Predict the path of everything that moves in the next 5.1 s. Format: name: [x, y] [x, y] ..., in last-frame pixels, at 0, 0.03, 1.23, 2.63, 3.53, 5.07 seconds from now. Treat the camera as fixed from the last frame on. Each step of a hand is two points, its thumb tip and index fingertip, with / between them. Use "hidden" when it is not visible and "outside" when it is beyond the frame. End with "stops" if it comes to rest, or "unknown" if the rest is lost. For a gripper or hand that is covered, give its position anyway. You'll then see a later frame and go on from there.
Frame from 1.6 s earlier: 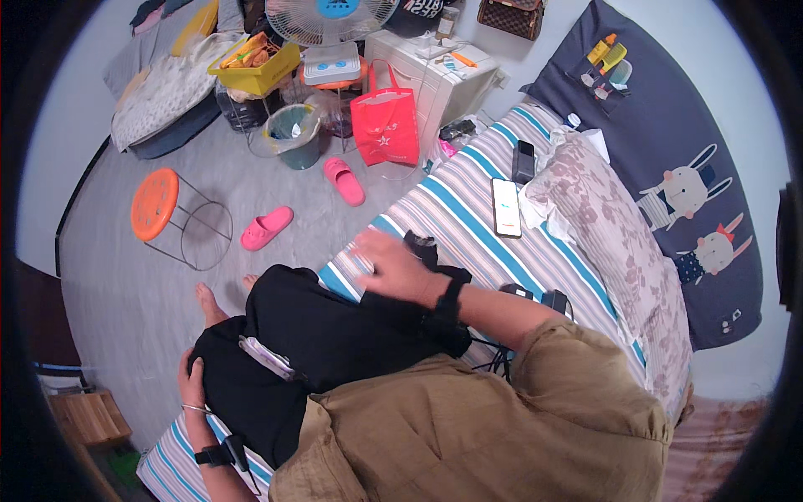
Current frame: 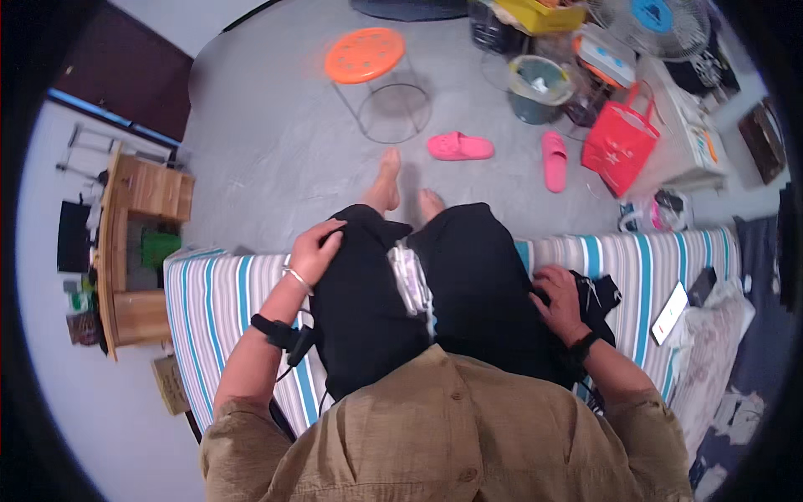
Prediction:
left hand: [337, 235]/[341, 224] [338, 237]/[340, 225] [350, 246]/[349, 237] [348, 239]/[349, 232] [346, 253]/[348, 238] [359, 257]/[358, 243]
right hand: [533, 298]/[538, 286] [533, 297]/[538, 286] [532, 293]/[533, 285] [530, 292]/[535, 284] [529, 295]/[535, 288] [473, 240]/[462, 235]

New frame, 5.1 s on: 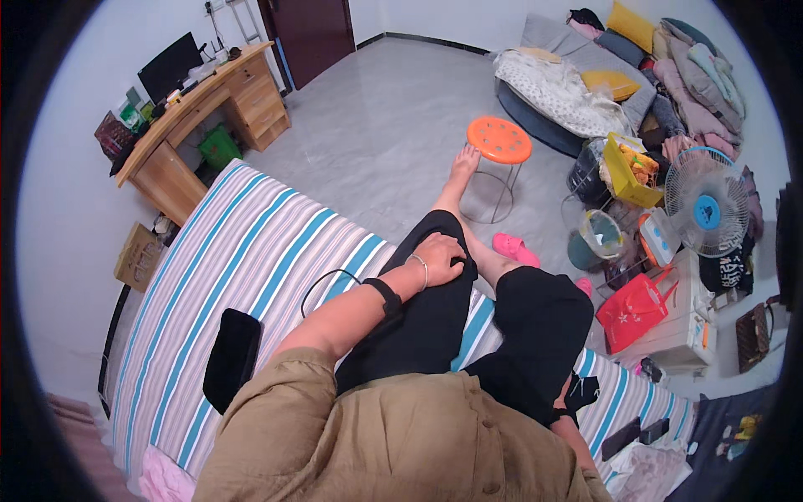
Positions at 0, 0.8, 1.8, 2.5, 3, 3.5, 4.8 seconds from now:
left hand: [461, 266]/[463, 258] [454, 275]/[459, 260] [384, 288]/[389, 248] [427, 290]/[433, 255] [422, 282]/[427, 253] [423, 268]/[427, 243] [438, 266]/[446, 246]
right hand: [531, 306]/[521, 301] [453, 260]/[476, 216] [549, 344]/[559, 330] [558, 371]/[558, 373] [554, 373]/[556, 370] [560, 371]/[556, 364] [552, 368]/[555, 364]

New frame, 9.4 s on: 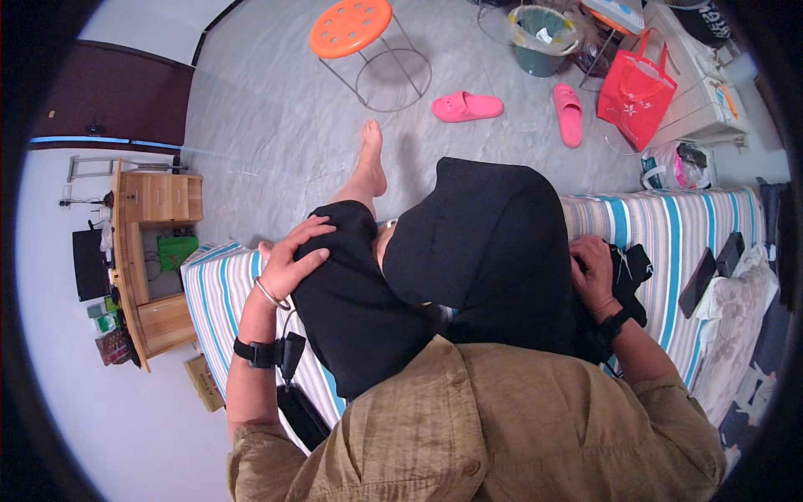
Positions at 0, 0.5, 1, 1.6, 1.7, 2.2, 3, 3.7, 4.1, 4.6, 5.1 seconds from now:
left hand: [326, 255]/[331, 231] [330, 254]/[335, 234] [327, 275]/[326, 246] [317, 260]/[326, 241] [317, 257]/[327, 238] [319, 250]/[329, 234] [328, 285]/[298, 250] [329, 257]/[309, 230] [319, 266]/[298, 239] [323, 293]/[288, 271] [320, 291]/[294, 264]
right hand: [571, 258]/[573, 253] [571, 258]/[573, 255] [570, 258]/[572, 254] [570, 257]/[573, 254] [570, 257]/[573, 255] [570, 258]/[573, 254] [570, 257]/[572, 253] [573, 256]/[575, 253] [576, 253]/[576, 247] [582, 234]/[578, 227] [582, 242]/[579, 235]

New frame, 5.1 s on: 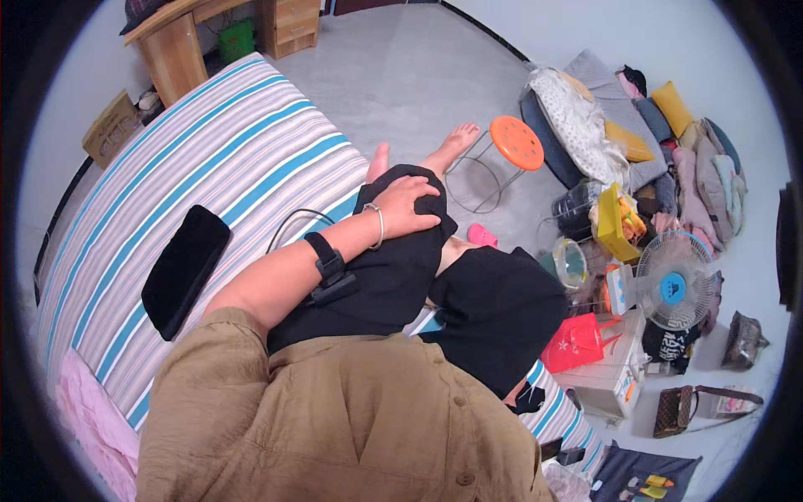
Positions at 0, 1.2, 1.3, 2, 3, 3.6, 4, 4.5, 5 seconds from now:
left hand: [434, 222]/[435, 193] [447, 208]/[450, 193] [449, 208]/[452, 193] unknown

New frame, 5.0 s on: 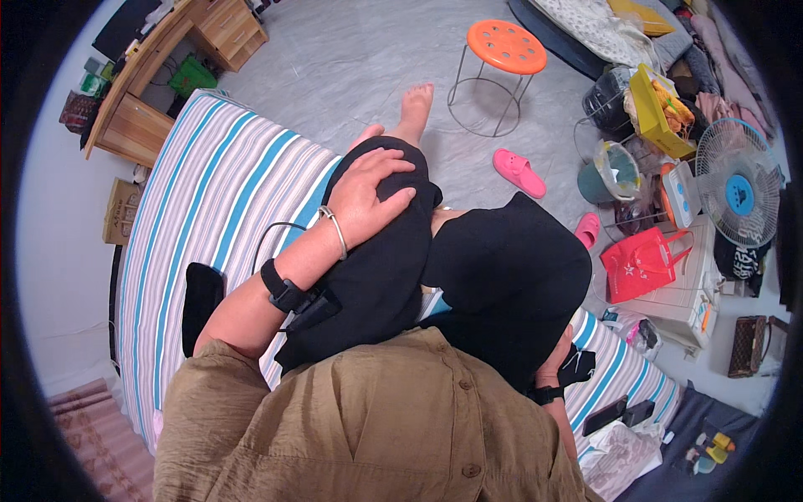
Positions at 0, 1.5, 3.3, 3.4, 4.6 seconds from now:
left hand: [409, 194]/[408, 169] [391, 212]/[398, 174] [377, 137]/[366, 99] [375, 136]/[363, 98] [384, 185]/[395, 166]
right hand: [551, 327]/[552, 317] [551, 327]/[552, 317] [543, 327]/[552, 319] [544, 326]/[552, 319] [572, 341]/[580, 337]

